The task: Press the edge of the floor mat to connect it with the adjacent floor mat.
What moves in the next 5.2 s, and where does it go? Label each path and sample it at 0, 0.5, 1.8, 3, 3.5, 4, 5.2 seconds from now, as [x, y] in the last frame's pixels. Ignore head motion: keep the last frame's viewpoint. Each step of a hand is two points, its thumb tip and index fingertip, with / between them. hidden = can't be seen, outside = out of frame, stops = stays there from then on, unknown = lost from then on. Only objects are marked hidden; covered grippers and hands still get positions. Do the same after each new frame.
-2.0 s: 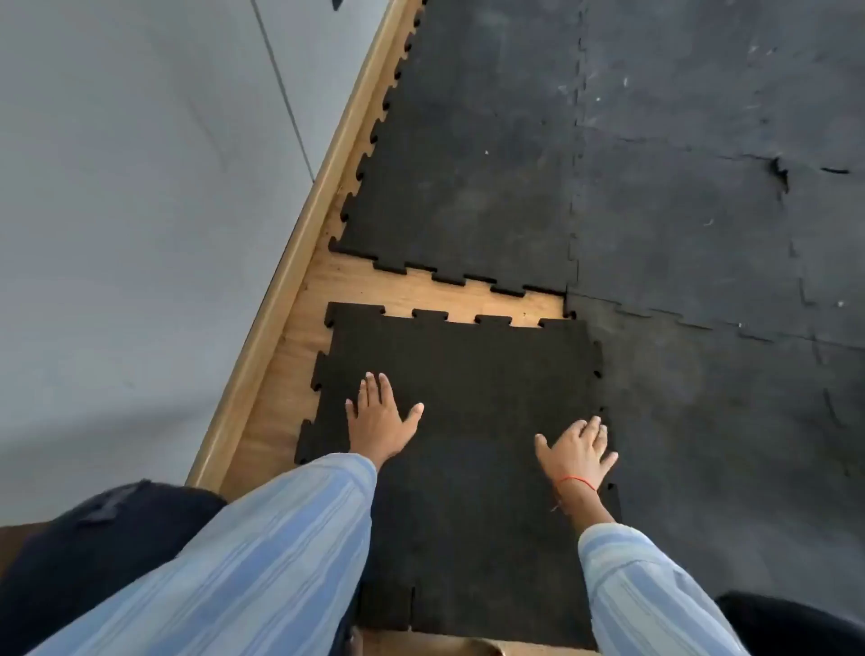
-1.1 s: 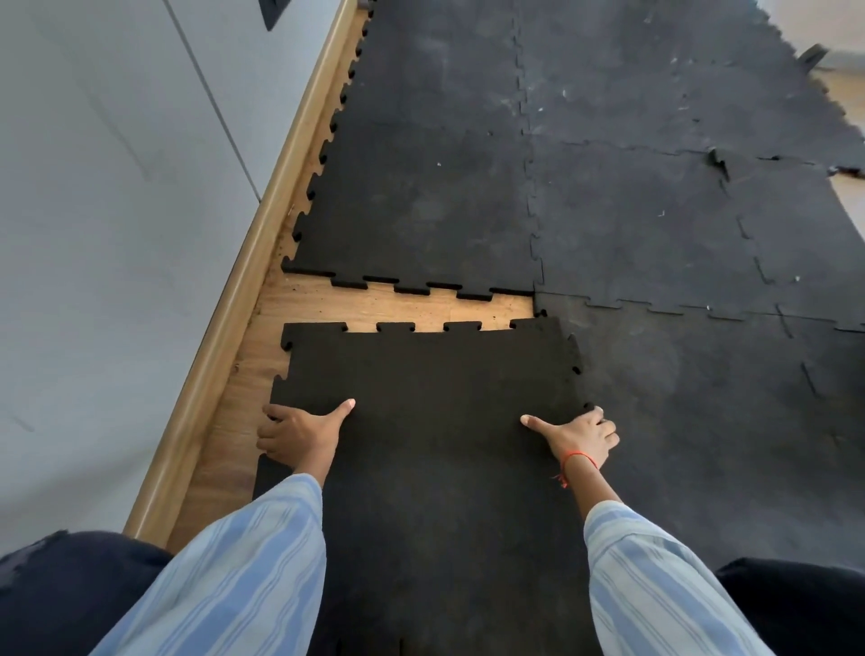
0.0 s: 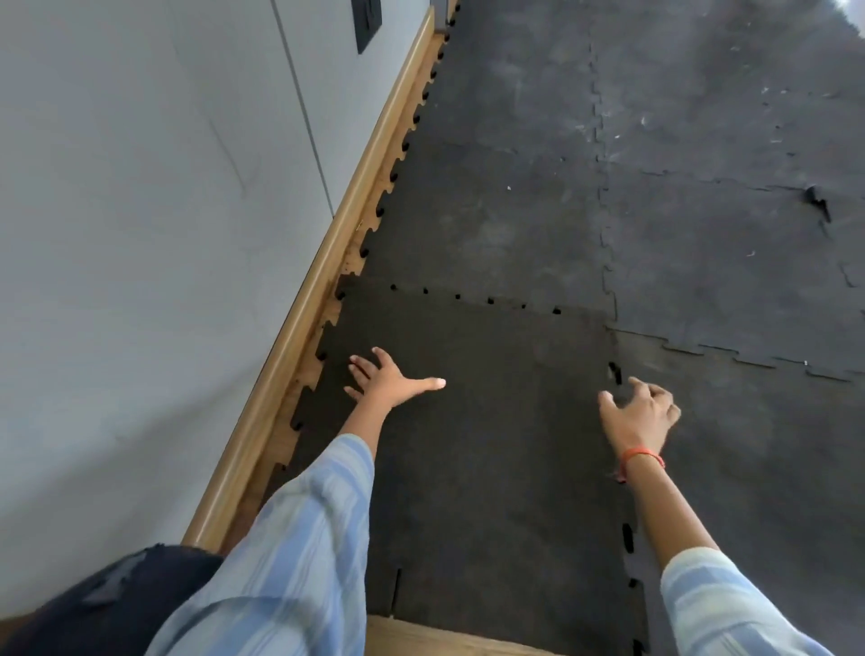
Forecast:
black interlocking floor mat: [457, 449] [459, 436] [467, 431] [460, 438] [459, 437] [458, 434] [456, 431]
left hand: [443, 381]/[375, 347] [465, 349]/[428, 286] [461, 372]/[433, 300] [415, 347]/[344, 316] [416, 344]/[350, 317] [476, 356]/[427, 301] [514, 340]/[510, 312]
right hand: [608, 393]/[635, 384] [539, 394]/[581, 370] [510, 369]/[547, 317] [545, 370]/[629, 363] [543, 377]/[622, 363] [538, 367]/[590, 340] [551, 345]/[579, 325]

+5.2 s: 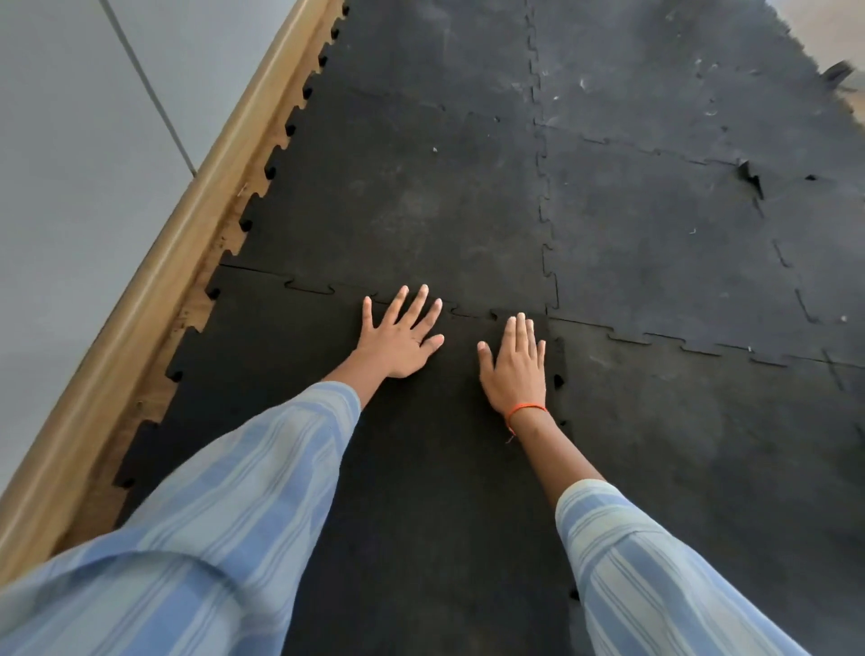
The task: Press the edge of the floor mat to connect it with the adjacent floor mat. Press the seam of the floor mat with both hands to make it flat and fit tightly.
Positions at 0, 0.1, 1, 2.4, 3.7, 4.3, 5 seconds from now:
black interlocking floor mat: [365, 460] [368, 458] [360, 484] stops
left hand: [440, 336]/[437, 301] [441, 335]/[437, 298] [468, 349]/[466, 312] [536, 391]/[546, 356] [533, 553]/[560, 507] [534, 565]/[558, 515] [491, 553]/[490, 501]
right hand: [485, 341]/[517, 315] [483, 344]/[520, 316] [514, 309]/[518, 319] [576, 435]/[593, 399] [552, 603]/[591, 555] [574, 612]/[597, 572] [542, 566]/[554, 539]

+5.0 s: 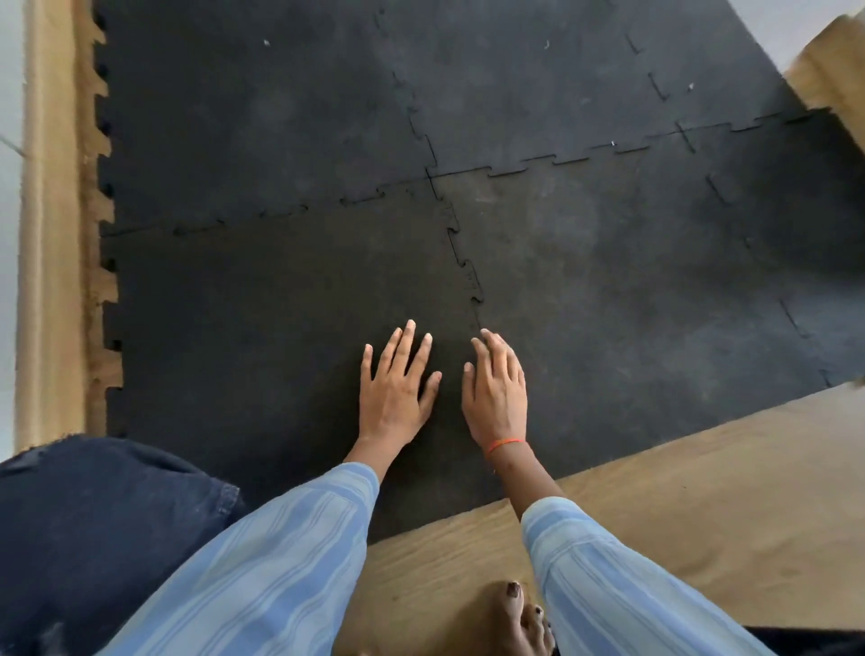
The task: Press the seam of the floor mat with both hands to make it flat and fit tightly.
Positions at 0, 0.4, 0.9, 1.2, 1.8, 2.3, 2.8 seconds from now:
left hand: [433, 375]/[423, 342] [411, 357]/[399, 322] [383, 311]/[362, 276] [383, 253]/[373, 219] [372, 257]/[339, 206] [295, 273]/[257, 228] [248, 281]/[177, 231]
right hand: [472, 369]/[479, 348] [446, 337]/[460, 314] [409, 281]/[441, 244] [410, 246]/[429, 210] [389, 251]/[409, 189] [314, 278]/[324, 213] [312, 292]/[304, 206]

